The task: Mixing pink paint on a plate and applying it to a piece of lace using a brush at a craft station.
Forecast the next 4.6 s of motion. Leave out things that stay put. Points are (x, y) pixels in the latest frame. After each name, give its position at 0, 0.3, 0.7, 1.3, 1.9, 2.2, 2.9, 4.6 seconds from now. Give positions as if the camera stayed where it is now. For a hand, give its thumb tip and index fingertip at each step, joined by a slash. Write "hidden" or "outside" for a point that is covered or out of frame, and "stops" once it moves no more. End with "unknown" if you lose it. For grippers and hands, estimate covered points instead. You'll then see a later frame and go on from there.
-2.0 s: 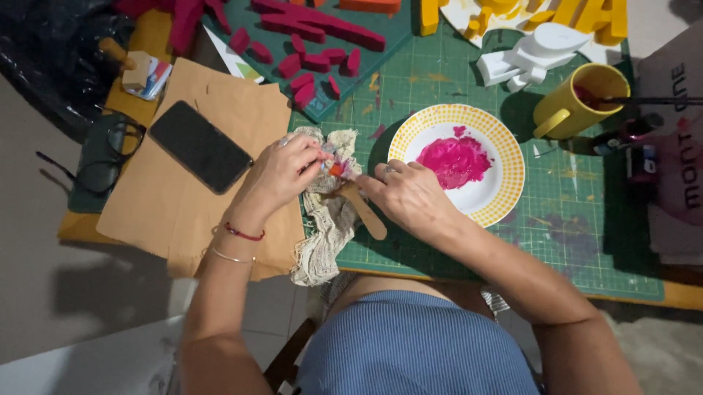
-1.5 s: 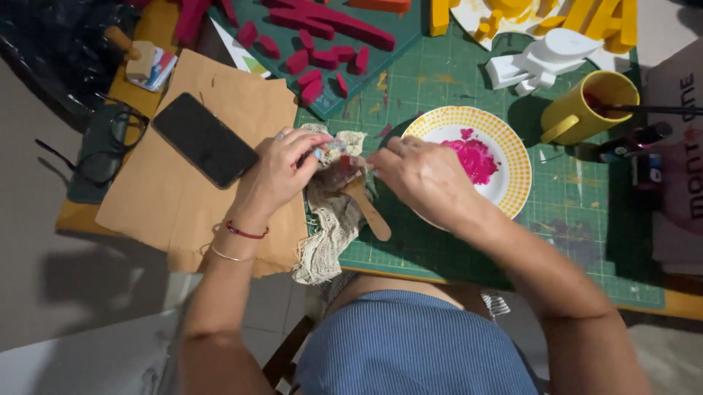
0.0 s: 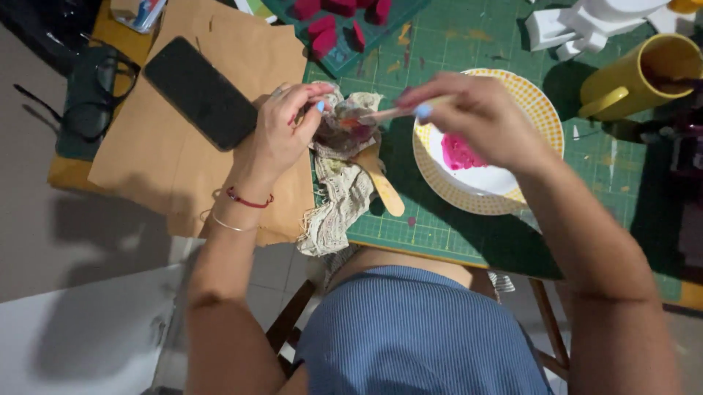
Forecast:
small paintbrush with orange bristles: (400, 112) (437, 104) (399, 113) (371, 141) (374, 162) (369, 137) (378, 168) (663, 60)
left hand: (315, 103)/(333, 95) (320, 106)/(334, 96) (331, 111)/(339, 98) (335, 124)/(339, 105) (336, 131)/(337, 105) (337, 131)/(340, 100) (337, 131)/(340, 104) (333, 125)/(328, 131)
right hand: (419, 113)/(405, 110) (480, 95)/(463, 90) (416, 126)/(401, 107) (379, 160)/(376, 159) (377, 185)/(373, 176) (382, 165)/(376, 153) (393, 191)/(392, 186) (666, 60)/(662, 77)

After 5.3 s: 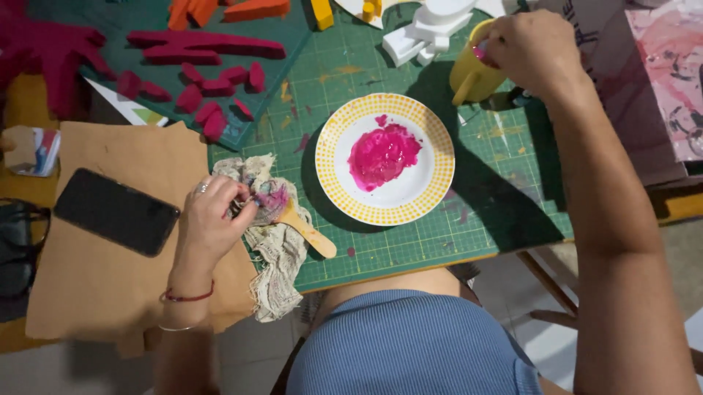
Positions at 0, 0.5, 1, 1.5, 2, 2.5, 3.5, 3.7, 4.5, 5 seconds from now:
small paintbrush with orange bristles: (491, 48) (489, 44) (493, 36) (496, 37) (503, 29) (506, 35) (541, 71) (545, 70) (521, 85) (545, 75)
right hand: (489, 50)/(502, 40) (496, 38)/(499, 35) (497, 35)/(503, 32) (508, 28)/(508, 21) (513, 19)/(509, 18) (514, 25)/(513, 20) (573, 77)/(562, 72) (565, 82)/(559, 73) (532, 106)/(521, 98) (572, 90)/(565, 77)

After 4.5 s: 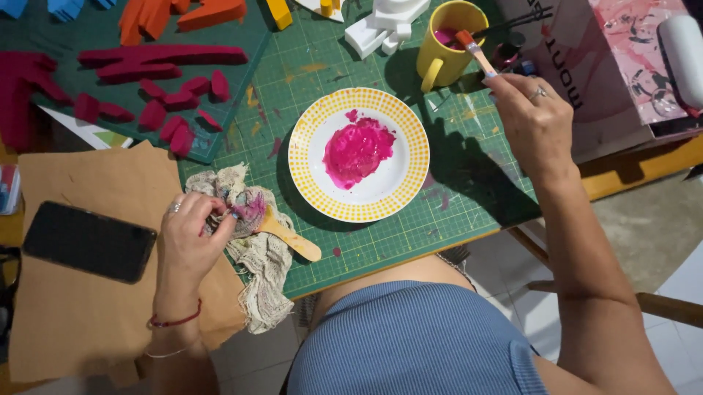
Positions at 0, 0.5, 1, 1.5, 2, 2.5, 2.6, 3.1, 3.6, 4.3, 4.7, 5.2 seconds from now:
small paintbrush with orange bristles: (485, 66) (508, 53) (489, 54) (471, 43) (454, 28) (466, 29) (470, 37) (493, 32) (487, 70) (481, 64) (507, 53) (502, 70)
left hand: (220, 214)/(219, 219) (221, 213)/(219, 220) (221, 212)/(219, 218) (220, 213)/(219, 219) (222, 212)/(220, 215) (214, 212)/(220, 204) stops
right hand: (499, 86)/(487, 79) (536, 66)/(528, 53) (509, 76)/(501, 61) (485, 41)/(482, 37) (465, 21)/(455, 14) (479, 19)/(472, 13) (482, 26)/(474, 19) (506, 59)/(500, 47) (508, 92)/(494, 83) (497, 84)/(486, 77) (534, 65)/(525, 55) (530, 82)/(520, 73)

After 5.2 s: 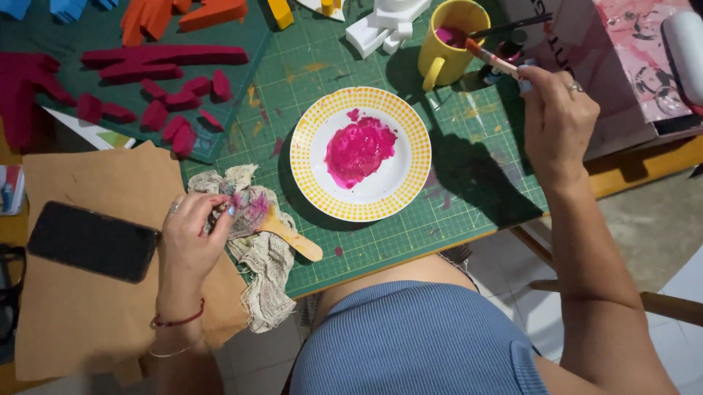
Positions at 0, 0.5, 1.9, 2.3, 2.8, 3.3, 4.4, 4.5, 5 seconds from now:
small paintbrush with orange bristles: (505, 67) (506, 58) (269, 205) (256, 218) (255, 219) (259, 216) (237, 187) (237, 179) (229, 179)
paint-stained cream lace cloth: (258, 244) (258, 243) (255, 238) (245, 251) (250, 248) (247, 249) (255, 246) (253, 248) (249, 247)
left hand: (224, 209)/(226, 204) (223, 210)/(226, 204) (199, 193)/(200, 188) (202, 209)/(205, 208) (229, 215)/(225, 217) (229, 213)/(225, 216) (232, 216)/(229, 209) (225, 212)/(223, 204) (212, 205)/(209, 199)
right hand: (534, 79)/(524, 70) (531, 77)/(524, 61) (307, 204)/(281, 202) (284, 217)/(261, 216) (282, 221)/(274, 224) (287, 218)/(269, 218) (246, 175)/(249, 175) (243, 173)/(248, 169) (230, 169)/(234, 168)

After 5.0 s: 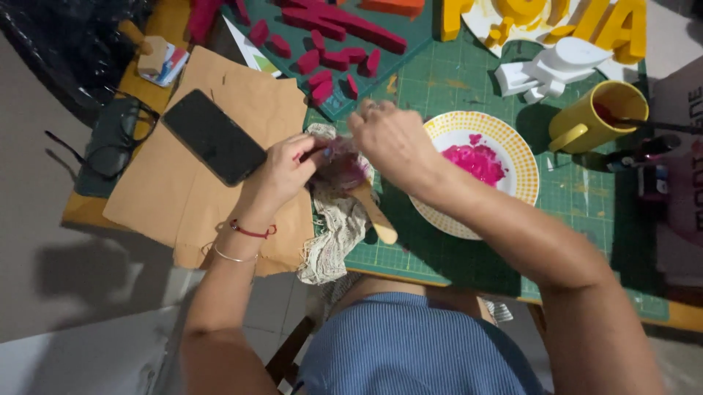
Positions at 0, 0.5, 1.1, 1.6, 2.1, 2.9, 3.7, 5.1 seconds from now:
right hand: (359, 135)/(362, 136) (359, 145)/(360, 147) (351, 163)/(353, 150) (350, 168)/(354, 158) (353, 154)/(356, 149) (359, 150)/(364, 148) (362, 131)/(366, 130) (354, 137)/(356, 136)

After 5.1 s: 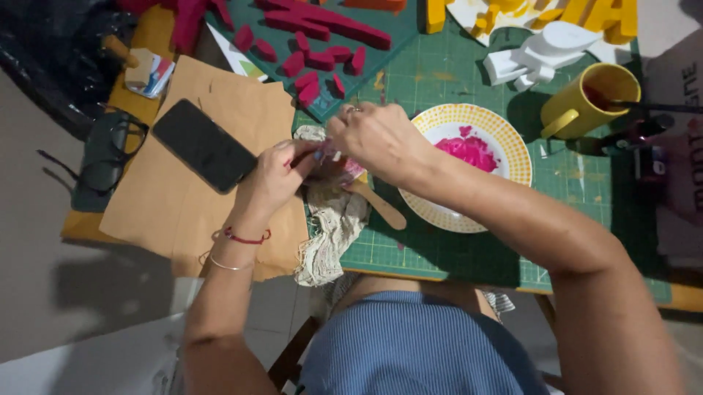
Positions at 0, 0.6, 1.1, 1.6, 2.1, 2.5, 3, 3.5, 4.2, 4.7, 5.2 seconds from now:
small paintbrush with orange bristles: (336, 149) (357, 162) (345, 154) (353, 160) (366, 155) (385, 162) (392, 155) (413, 118) (360, 170) (419, 98) (394, 107)
left hand: (320, 161)/(316, 163) (313, 159)/(313, 152) (312, 161)/(316, 150) (311, 160)/(314, 152) (321, 168)/(318, 155) (314, 177)/(306, 178) (310, 168)/(313, 153) (309, 165)/(307, 166) (310, 161)/(311, 158) (331, 180)/(331, 173) (320, 169)/(325, 163)
right hand: (342, 139)/(344, 138) (365, 159)/(368, 162) (343, 166)/(357, 148) (360, 155)/(364, 153) (369, 155)/(382, 152) (396, 161)/(401, 156) (409, 154)/(406, 147) (442, 106)/(433, 107) (373, 181)/(365, 174) (448, 93)/(433, 90) (408, 89)/(406, 93)

